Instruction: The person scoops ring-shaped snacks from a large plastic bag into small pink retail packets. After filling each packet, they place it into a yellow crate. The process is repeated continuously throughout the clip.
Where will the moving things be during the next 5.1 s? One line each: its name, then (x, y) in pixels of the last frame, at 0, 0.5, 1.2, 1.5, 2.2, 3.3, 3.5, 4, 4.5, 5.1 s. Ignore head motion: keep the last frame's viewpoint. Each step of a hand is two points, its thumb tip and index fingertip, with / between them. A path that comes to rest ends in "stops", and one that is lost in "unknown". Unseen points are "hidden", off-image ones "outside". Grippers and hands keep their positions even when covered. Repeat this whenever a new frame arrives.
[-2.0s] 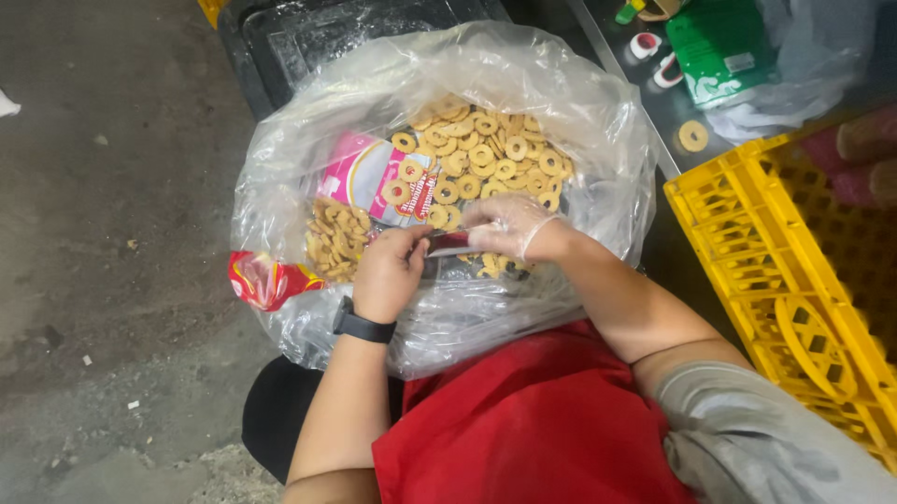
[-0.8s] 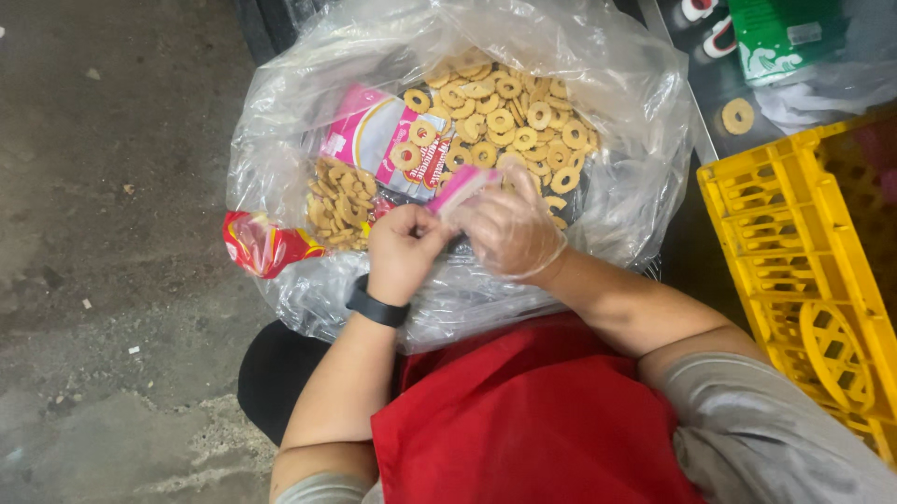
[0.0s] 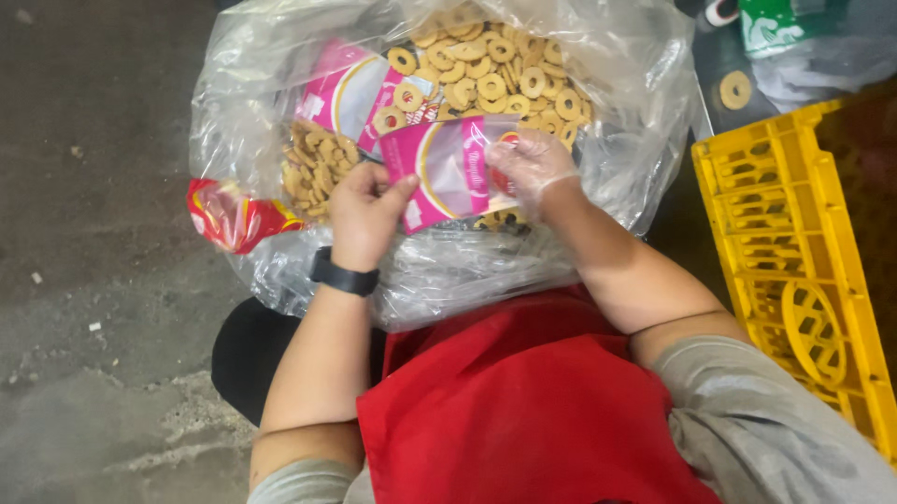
pink snack packet: (451, 171) (446, 162) (440, 175) (389, 132) (379, 133) (377, 130) (377, 129) (383, 128) (389, 131) (424, 144)
handful of ring-shaped snacks: hidden hidden hidden hidden hidden (477, 163) (474, 169) (459, 161) (444, 154) (491, 85)
left hand: (417, 173)/(400, 182) (410, 166)/(395, 168) (421, 204)/(418, 126) (416, 192)/(325, 113) (412, 189)/(311, 114) (409, 185)/(305, 108) (413, 183)/(305, 109) (415, 184)/(303, 106) (414, 184)/(313, 106) (425, 194)/(366, 112)
right hand: (490, 155)/(493, 156) (485, 150)/(490, 156) (465, 166)/(459, 172) (506, 197)/(521, 192) (472, 195)/(494, 165) (475, 166)/(464, 121) (472, 180)/(463, 142) (415, 167)/(409, 152) (435, 172)/(437, 149) (469, 103)/(484, 68)

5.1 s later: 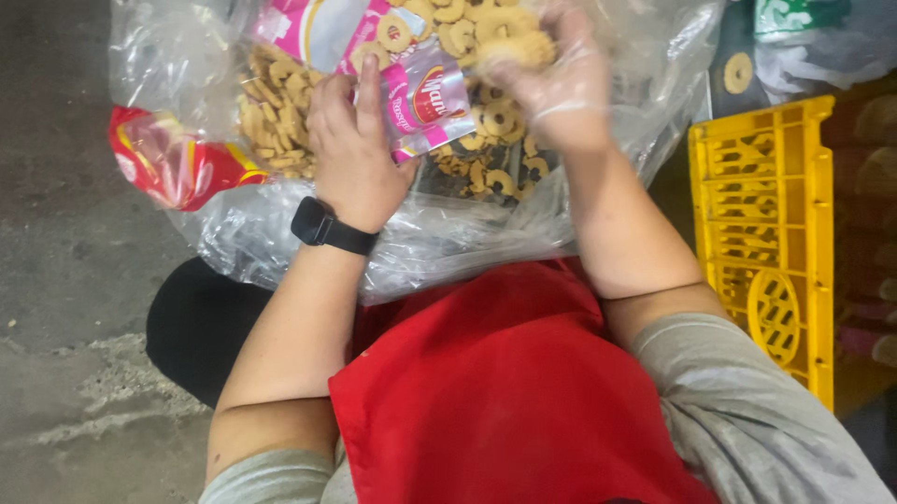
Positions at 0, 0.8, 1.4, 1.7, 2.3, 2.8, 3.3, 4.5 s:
pink snack packet: (423, 102) (454, 122) (471, 150) (466, 148) (459, 151) (461, 150) (457, 146) (460, 155)
handful of ring-shaped snacks: (512, 42) (480, 117) (464, 154) (451, 155) (447, 158) (447, 154) (445, 152) (454, 155)
left hand: (416, 158)/(363, 56) (375, 99)/(373, 54) (427, 128)/(441, 104) (418, 123)/(431, 99) (414, 115)/(430, 93) (415, 124)/(437, 110) (417, 118)/(442, 106) (432, 128)/(451, 114)
right hand: (484, 60)/(506, 20) (482, 127)/(482, 92) (508, 118)/(499, 106) (503, 114)/(493, 104) (498, 124)/(492, 117) (505, 161)/(490, 137) (505, 125)/(499, 128) (506, 103)/(493, 114)

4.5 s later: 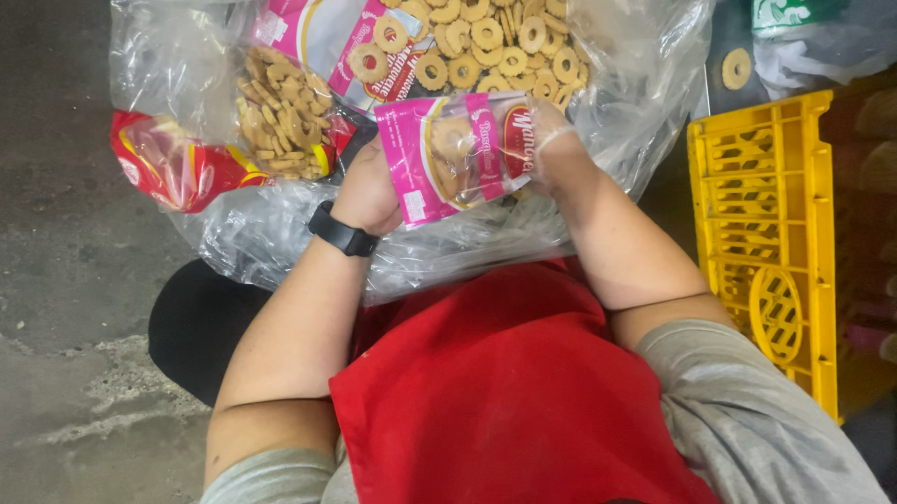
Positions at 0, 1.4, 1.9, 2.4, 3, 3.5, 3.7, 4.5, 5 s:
pink snack packet: (458, 154) (340, 104) (349, 109) (371, 107) (423, 113) (438, 119) (441, 122) (425, 115) (438, 123)
handful of ring-shaped snacks: (451, 154) (317, 104) (329, 108) (349, 104) (402, 117) (419, 128) (423, 132) (406, 119) (424, 130)
handful of ring-shaped snacks: hidden (542, 80) (512, 105) (479, 132) hidden hidden hidden hidden hidden
left hand: (428, 127)/(447, 113) (254, 75)/(282, 37) (267, 79)/(305, 50) (284, 61)/(336, 51) (367, 81)/(401, 57) (382, 90)/(417, 72) (399, 101)/(429, 84) (369, 82)/(405, 62) (389, 89)/(420, 81)
right hand: (504, 101)/(491, 112) (548, 75)/(548, 58) (519, 108)/(523, 88) (485, 149)/(475, 114) (495, 107)/(448, 136) (456, 155)/(452, 144) (464, 144)/(457, 129) (469, 128)/(444, 138) (459, 145)/(453, 150)

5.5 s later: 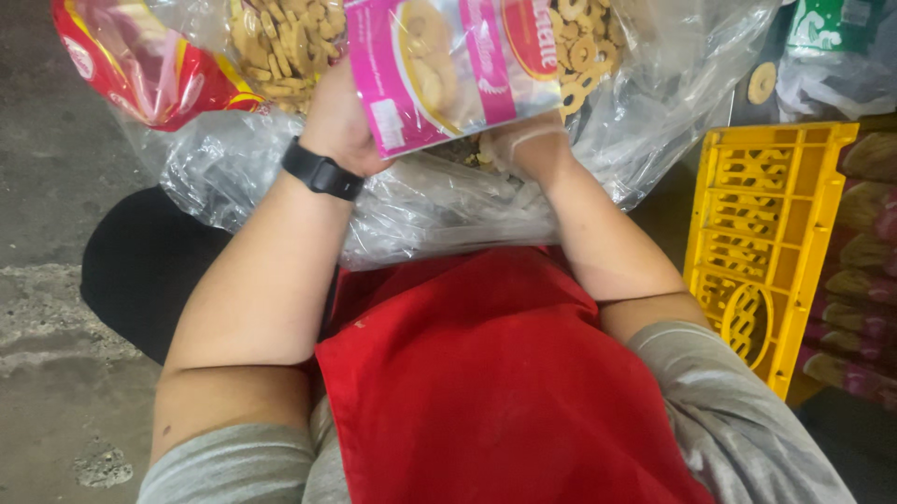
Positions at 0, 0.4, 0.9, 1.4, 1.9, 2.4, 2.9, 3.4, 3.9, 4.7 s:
pink snack packet: (453, 66) (437, 58) (380, 41) (376, 26) (372, 23) (344, 5) (349, 9) (358, 5) (365, 4) (371, 17)
handful of ring-shaped snacks: (428, 63) (412, 55) (352, 29) (351, 19) (346, 16) outside (309, 5) (319, 0) (330, 8) (339, 16)
handful of ring-shaped snacks: hidden hidden (578, 37) hidden hidden hidden hidden hidden hidden (459, 129)
left hand: (392, 3)/outside outside outside outside outside outside outside outside outside outside
right hand: (492, 119)/(486, 109) (459, 124)/(455, 106) (581, 45)/(586, 15) (478, 88)/(489, 65) (463, 28)/outside (427, 4)/outside (393, 29)/outside outside (461, 104)/(455, 59) (456, 156)/(430, 107)

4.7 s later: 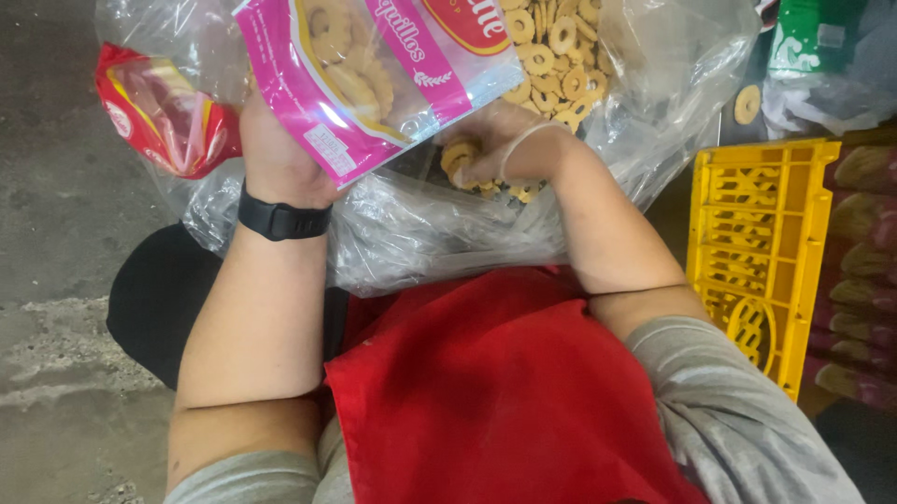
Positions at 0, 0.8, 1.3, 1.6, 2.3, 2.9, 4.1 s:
pink snack packet: (376, 67) (378, 65) (415, 78) (441, 101) (450, 115) (472, 127) outside
handful of ring-shaped snacks: (346, 67) (350, 65) (400, 90) (422, 111) (429, 123) (450, 135) hidden
handful of ring-shaped snacks: (460, 161) (520, 96) (548, 78) (579, 82) (563, 92) (506, 128) hidden
left hand: (289, 50)/(329, 15) (289, 52)/(331, 22) (353, 70)/(375, 34) (386, 83)/(407, 54) (396, 99)/(418, 64) (414, 103)/(437, 76) (445, 295)/(459, 210)
right hand: (458, 186)/(432, 141) (509, 115)/(515, 70) (519, 98)/(528, 46) (589, 115)/(578, 50) (565, 133)/(578, 57) (551, 151)/(529, 97) outside

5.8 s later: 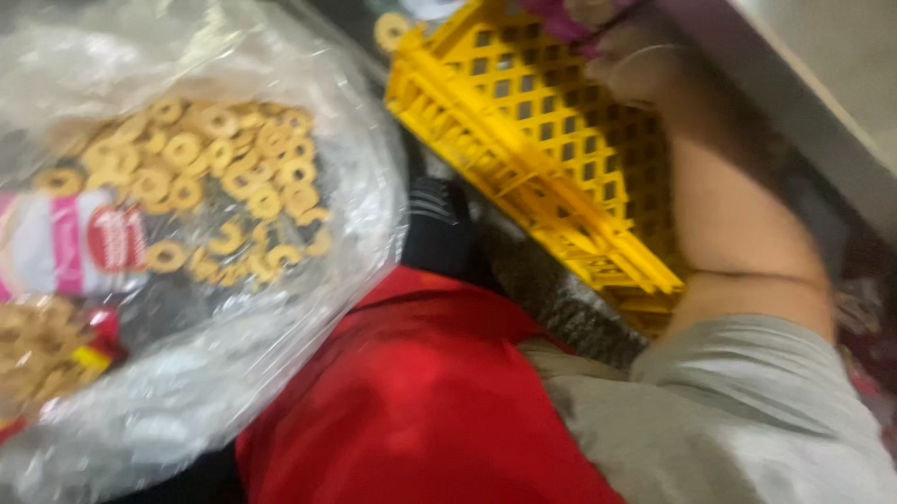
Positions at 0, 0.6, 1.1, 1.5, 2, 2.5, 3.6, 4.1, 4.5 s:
pink snack packet: (59, 245) (59, 245) (71, 226) (120, 219) (233, 232) (243, 213) (227, 219) (127, 247) (130, 245)
right hand: (574, 74)/(579, 62) (284, 153)/(259, 95) (284, 239)/(272, 228) (257, 245)/(214, 251) (267, 254)/(237, 263) (273, 200)/(268, 206) (253, 195)/(249, 202) (186, 118)/(207, 129) (132, 65)/(161, 62)

